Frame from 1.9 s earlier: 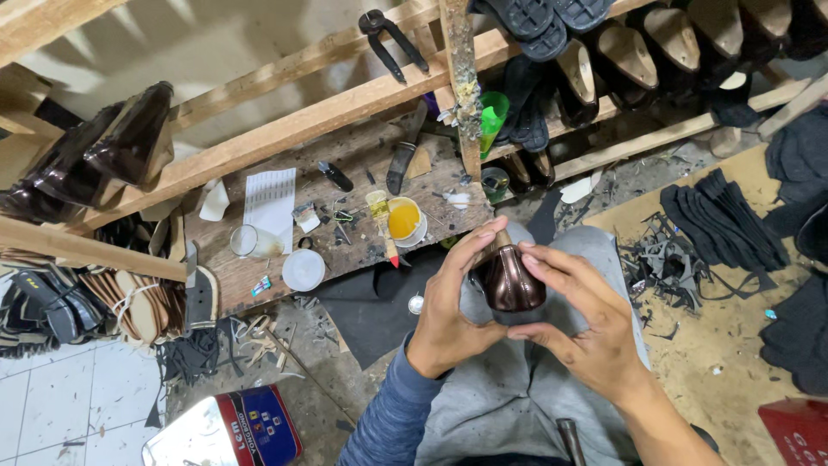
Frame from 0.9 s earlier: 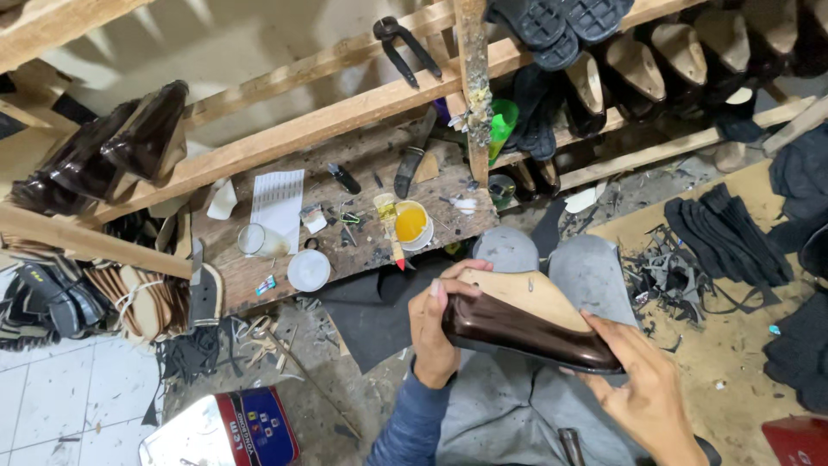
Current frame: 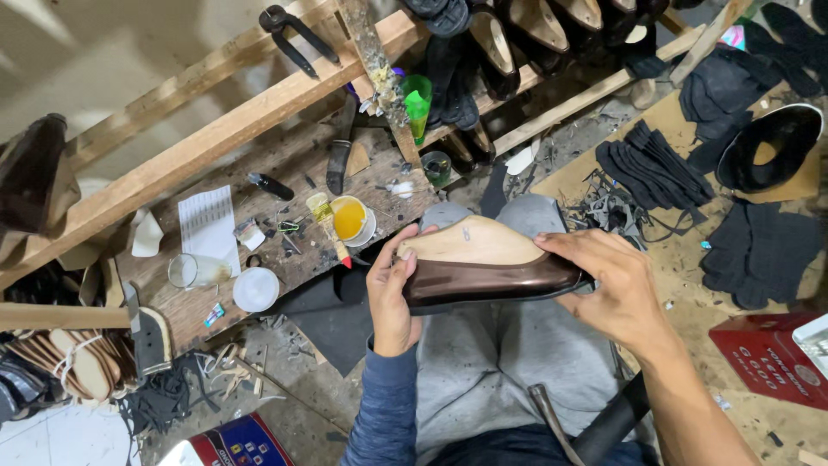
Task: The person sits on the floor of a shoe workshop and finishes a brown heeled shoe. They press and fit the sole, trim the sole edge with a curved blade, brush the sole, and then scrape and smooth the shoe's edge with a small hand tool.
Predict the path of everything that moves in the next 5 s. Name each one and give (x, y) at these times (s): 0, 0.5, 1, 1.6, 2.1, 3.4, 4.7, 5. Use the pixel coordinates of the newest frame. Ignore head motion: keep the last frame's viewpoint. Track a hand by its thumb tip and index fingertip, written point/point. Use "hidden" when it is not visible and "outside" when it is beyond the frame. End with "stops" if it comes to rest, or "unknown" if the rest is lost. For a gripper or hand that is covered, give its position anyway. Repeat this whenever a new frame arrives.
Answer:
brown heeled shoe on a wooden last: (489, 268) (492, 243) (496, 310) (466, 336) (458, 325) (458, 333) (504, 346) (504, 346)
small metal scraping tool: hidden hidden hidden hidden hidden (404, 189) (536, 301) (532, 300)
left hand: (413, 254)/(416, 226) (410, 261)/(414, 238) (455, 237)/(457, 211) (451, 256)/(460, 264) (450, 255)/(455, 260) (435, 245)/(447, 257) (510, 244)/(519, 262) (510, 245)/(517, 263)
right hand: (557, 294)/(542, 238) (553, 274)/(549, 233) (488, 333)/(509, 276) (441, 208)/(436, 204) (362, 204)/(354, 195) (411, 192)/(405, 179) (548, 307)/(544, 297) (541, 303)/(542, 296)

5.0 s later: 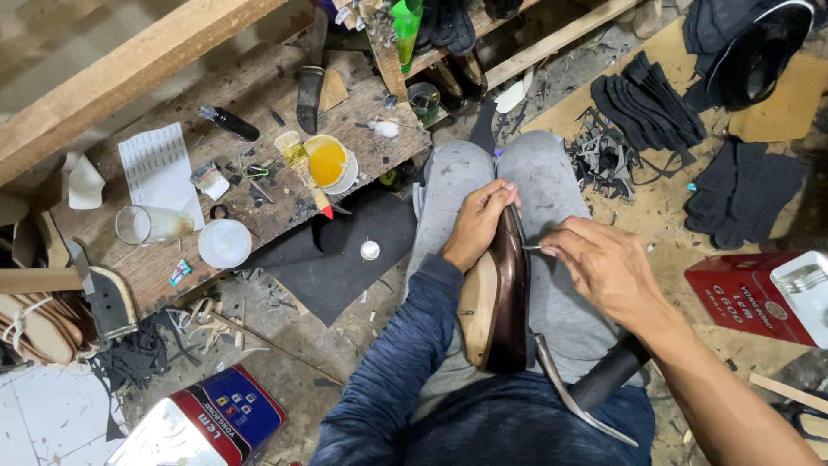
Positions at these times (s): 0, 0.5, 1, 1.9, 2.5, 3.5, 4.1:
brown heeled shoe on a wooden last: (499, 295) (500, 303) (500, 306) (502, 308) (494, 297) (461, 292) (470, 292)
small metal scraping tool: (537, 249) (537, 255) (536, 257) (535, 248) (553, 202) (505, 193) (519, 193)
left hand: (510, 188)/(517, 208) (515, 201)/(517, 216) (507, 200)/(519, 223) (509, 202)/(519, 226) (497, 192)/(510, 211) (444, 189)/(464, 211) (455, 189)/(473, 211)
right hand: (547, 252)/(547, 244) (549, 260)/(547, 249) (551, 264)/(545, 252) (553, 259)/(544, 246) (560, 211)/(552, 199) (513, 200)/(506, 191) (524, 202)/(519, 190)

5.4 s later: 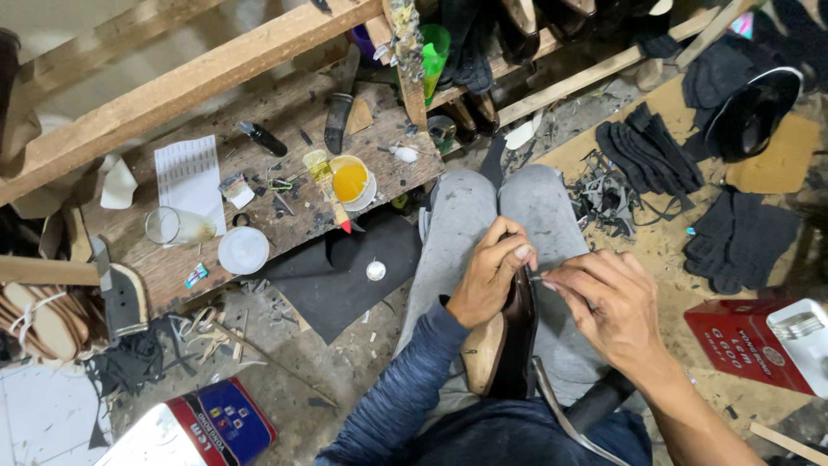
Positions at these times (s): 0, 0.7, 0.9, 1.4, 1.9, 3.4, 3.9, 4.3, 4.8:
small metal scraping tool: (541, 277) (549, 281) (551, 275) (556, 257) (556, 262) (536, 264) (537, 284) (533, 279) (532, 277)
left hand: (525, 245)/(528, 263) (533, 246)/(537, 263) (532, 246)/(535, 263) (542, 262)/(546, 250) (542, 261)/(546, 250) (517, 246)/(527, 238) (505, 223)/(519, 256) (502, 219)/(517, 251) (500, 219)/(515, 249)
right hand: (555, 289)/(549, 277) (556, 289)/(553, 277) (565, 286)/(552, 267) (572, 275)/(559, 252) (565, 274)/(559, 264) (544, 275)/(541, 263) (554, 292)/(548, 282) (549, 289)/(538, 275) (540, 283)/(536, 279)

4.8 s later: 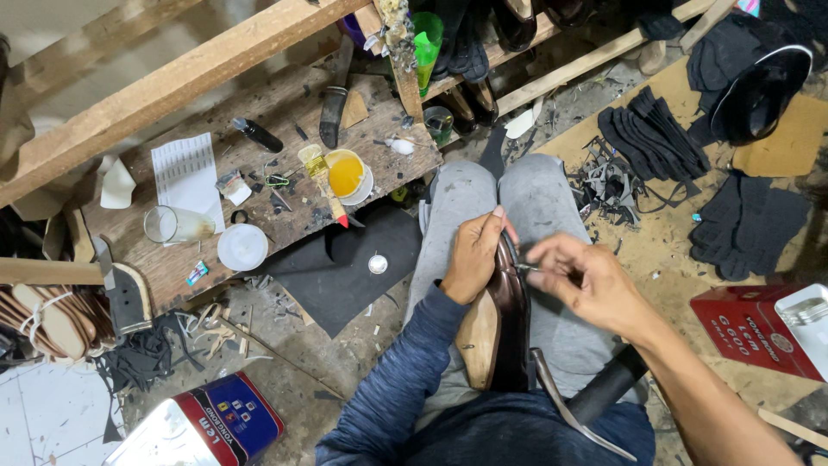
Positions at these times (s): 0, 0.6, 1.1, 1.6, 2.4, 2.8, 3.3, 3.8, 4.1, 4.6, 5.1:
right hand: (538, 274)/(534, 270) (541, 280)/(537, 270) (548, 268)/(537, 254) (556, 273)/(532, 257) (543, 273)/(537, 257) (549, 277)/(536, 267) (541, 286)/(538, 272) (552, 279)/(534, 269) (546, 281)/(538, 266) stops

